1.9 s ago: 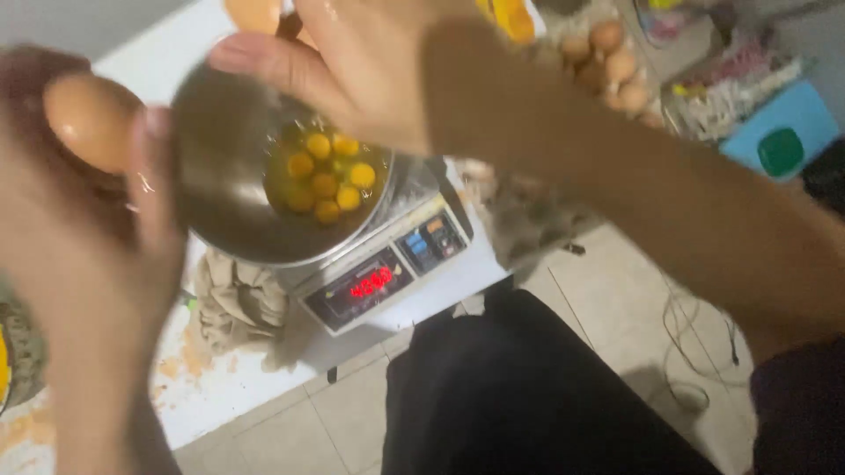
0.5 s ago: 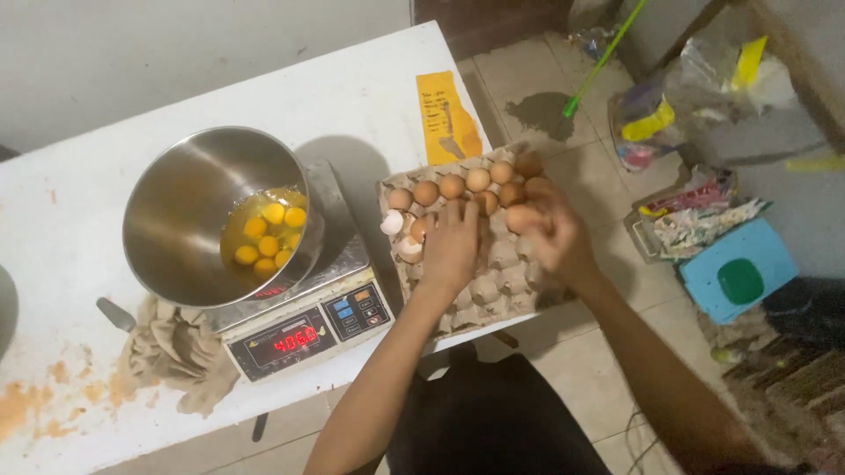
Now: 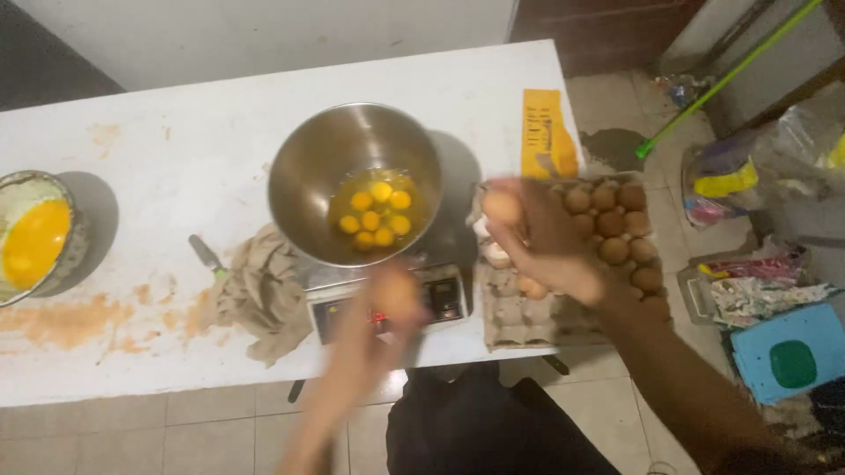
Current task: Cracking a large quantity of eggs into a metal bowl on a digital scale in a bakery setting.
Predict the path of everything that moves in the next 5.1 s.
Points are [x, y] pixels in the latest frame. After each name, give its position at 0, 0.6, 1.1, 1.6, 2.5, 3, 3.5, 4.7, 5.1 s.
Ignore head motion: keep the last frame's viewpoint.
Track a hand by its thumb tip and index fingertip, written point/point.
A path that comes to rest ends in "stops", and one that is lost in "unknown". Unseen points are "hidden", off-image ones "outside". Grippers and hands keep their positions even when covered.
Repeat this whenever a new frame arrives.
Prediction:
brown egg: [393, 293] [269, 197] [268, 188] [330, 162] [279, 150] [294, 170] [297, 153] hidden hidden
brown egg: [500, 207] [458, 159] [431, 144] [419, 154] [361, 164] [372, 167] [373, 140] [576, 302] [576, 302]
left hand: [418, 307]/[418, 285] [285, 207]/[266, 170] [270, 189]/[259, 163] [336, 177]/[318, 139] [304, 170]/[273, 146] [302, 174]/[276, 150] [311, 164]/[288, 137] [591, 224]/[596, 215] [582, 233]/[579, 210]
right hand: [496, 220]/[492, 196] [426, 172]/[426, 130] [397, 159]/[396, 120] [378, 171]/[418, 162] [323, 179]/[365, 132] [324, 170]/[359, 135] [363, 160]/[389, 113] [617, 255]/[614, 231] [657, 237]/[646, 216]

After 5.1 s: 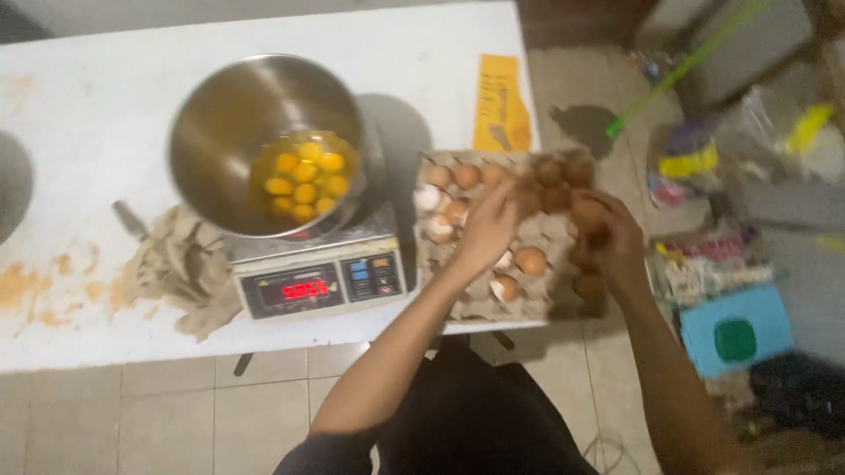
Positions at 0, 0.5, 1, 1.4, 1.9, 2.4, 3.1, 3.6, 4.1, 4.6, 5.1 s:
brown egg: [523, 198] [153, 180] [146, 159] [164, 134] [227, 117] [207, 92] [162, 108] [175, 122] [365, 206] hidden hidden
brown egg: [589, 214] [397, 116] [359, 99] [308, 122] [277, 109] [280, 64] [235, 100] [241, 117] [493, 185] [532, 226] [532, 226]
left hand: [517, 208]/[517, 183] [194, 198]/[148, 154] [158, 168]/[142, 136] [180, 144]/[152, 101] [250, 126]/[211, 94] [228, 101]/[202, 63] [193, 124]/[173, 94] [200, 148]/[177, 111] [373, 217]/[377, 200] [487, 199]/[497, 171] [499, 180]/[499, 163]
right hand: [591, 213]/[583, 191] [366, 147]/[369, 93] [321, 113]/[323, 70] [265, 138]/[269, 96] [219, 138]/[252, 98] [231, 81]/[281, 87] [184, 124]/[240, 64] [202, 146]/[245, 100] [478, 196]/[460, 172] [574, 209]/[573, 186] [524, 183]/[517, 164]

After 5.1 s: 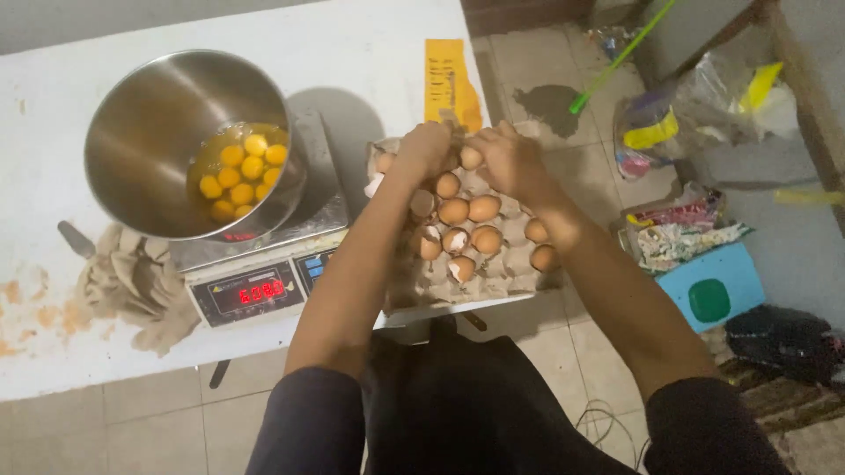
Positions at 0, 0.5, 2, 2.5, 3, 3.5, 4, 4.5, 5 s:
brown egg: hidden [435, 139] [73, 169] [163, 142] [117, 108] [107, 93] [127, 120] [117, 131] [135, 153]
pale brown egg: [471, 156] [523, 145] [229, 111] [212, 126] [235, 105] [228, 94] [220, 82] [191, 88] [201, 83]
left hand: [452, 166]/[450, 149] [437, 137]/[434, 125] [83, 170]/[50, 138] [174, 153]/[145, 121] [150, 117]/[98, 74] [138, 105]/[87, 79] [148, 126]/[112, 87] [134, 124]/[94, 107] [144, 144]/[107, 108]
right hand: [473, 166]/[464, 148] [514, 134]/[504, 131] [187, 125]/[198, 91] [176, 147]/[189, 117] [194, 122]/[228, 89] unknown

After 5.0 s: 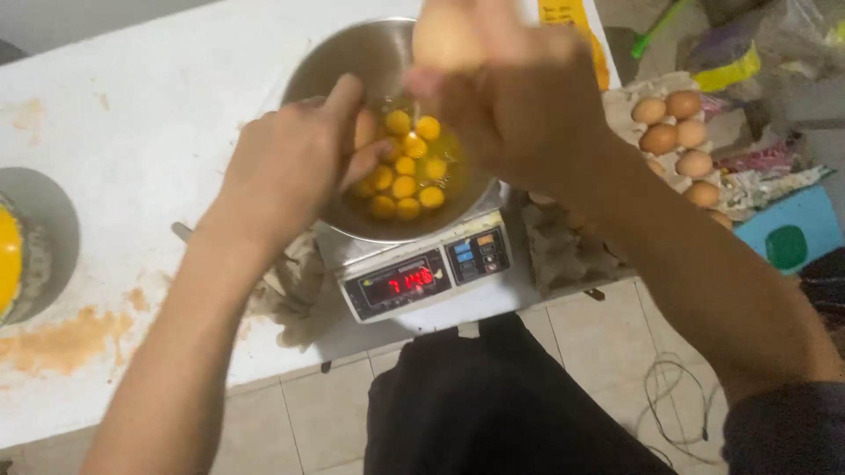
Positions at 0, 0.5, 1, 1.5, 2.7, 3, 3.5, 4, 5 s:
brown egg: [364, 129] [320, 97] hidden hidden hidden hidden hidden hidden hidden
pale brown egg: [449, 37] [429, 72] [462, 53] [676, 135] hidden hidden hidden hidden hidden
pale brown egg: hidden hidden [756, 85] hidden [649, 233] [474, 261] [331, 181] [297, 149] [335, 68]
brown egg: hidden hidden hidden hidden [676, 120] [625, 116] [526, 94] [496, 81] [425, 61]
left hand: [374, 118]/[340, 77] [368, 126]/[333, 72] [422, 145]/[404, 100] [678, 162]/[690, 108] [624, 240]/[611, 214] [473, 260]/[444, 223] [340, 188]/[311, 155] [335, 157]/[307, 112] [377, 84]/[338, 37]
right hand: [408, 94]/[450, 83] [402, 108]/[432, 45] [468, 93]/[458, 43] [664, 154]/[669, 107] [701, 100]/[655, 104] [627, 106]/[590, 102] [517, 102]/[542, 128] [475, 105]/[473, 47] [413, 75]/[421, 62]

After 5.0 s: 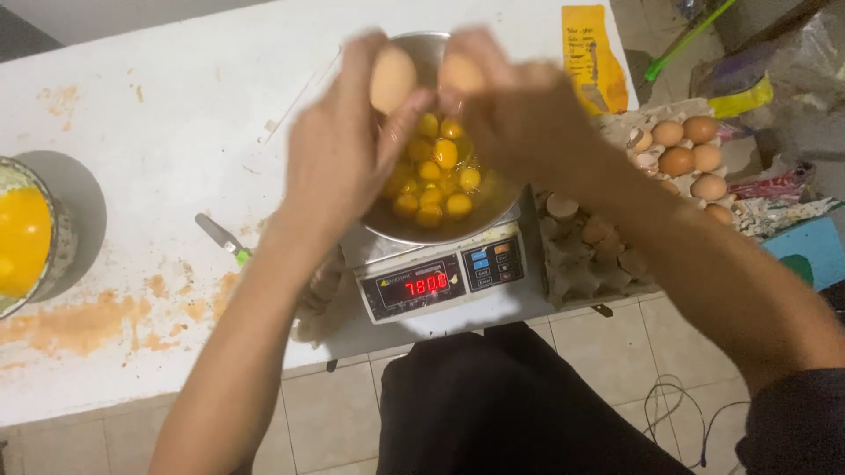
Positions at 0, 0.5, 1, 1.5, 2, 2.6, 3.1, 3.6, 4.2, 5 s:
pale brown egg: [392, 79] [389, 99] [356, 103] [409, 130] [715, 192] hidden hidden hidden hidden hidden
brown egg: [462, 74] [490, 71] [520, 67] [554, 63] [698, 167] hidden hidden hidden hidden hidden
brown egg: [589, 140] [589, 140] [589, 140] [589, 140] [589, 140] [589, 140] [589, 140] hidden hidden [611, 272]
eggshell half: [503, 173] [503, 173] [503, 173] [503, 173] [503, 173] hidden hidden hidden [609, 137] [644, 136]
brown eggshell: hidden hidden hidden hidden [616, 166] [616, 166] [621, 164] [663, 165] [656, 157] [656, 157]
left hand: [423, 94]/[386, 49] [417, 112]/[372, 66] [391, 122]/[346, 75] [425, 131]/[378, 104] [671, 213]/[675, 164] [499, 159]/[490, 155] [514, 143]/[500, 137] [598, 104]/[600, 98] [589, 153]/[587, 124] [623, 272]/[601, 247]

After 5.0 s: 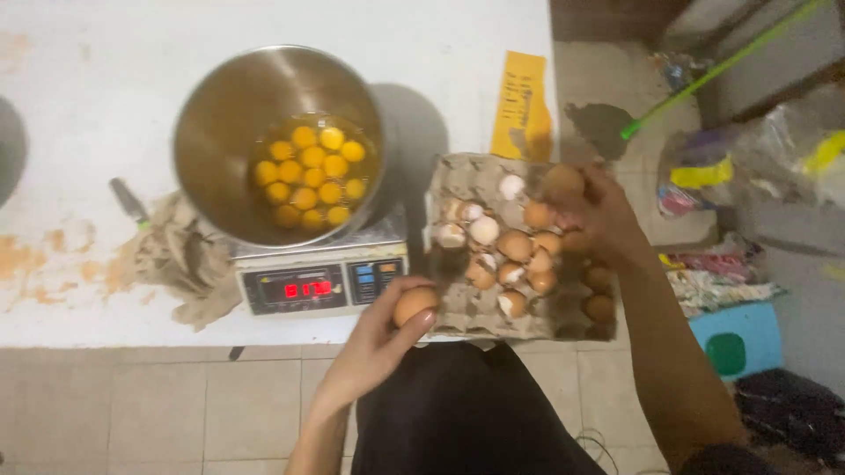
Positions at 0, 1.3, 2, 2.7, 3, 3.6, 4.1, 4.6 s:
brown egg: [416, 306] [235, 134] [242, 129] [239, 119] [156, 53] [164, 105] [137, 107] [176, 147]
brown egg: [564, 183] [294, 118] [299, 106] [290, 108] [292, 41] [274, 84] [223, 93] [385, 171]
left hand: [426, 309]/[427, 282] [251, 153]/[228, 109] [260, 135]/[241, 103] [254, 134]/[249, 92] [192, 98]/[182, 42] [202, 135]/[186, 105] [189, 141]/[182, 114] [232, 168]/[216, 146]
right hand: [568, 196]/[557, 177] [273, 134]/[287, 110] [276, 118]/[304, 96] [265, 121]/[287, 97] [249, 79]/[301, 71] [234, 112]/[275, 91] [205, 126]/[246, 91] [384, 182]/[372, 153]

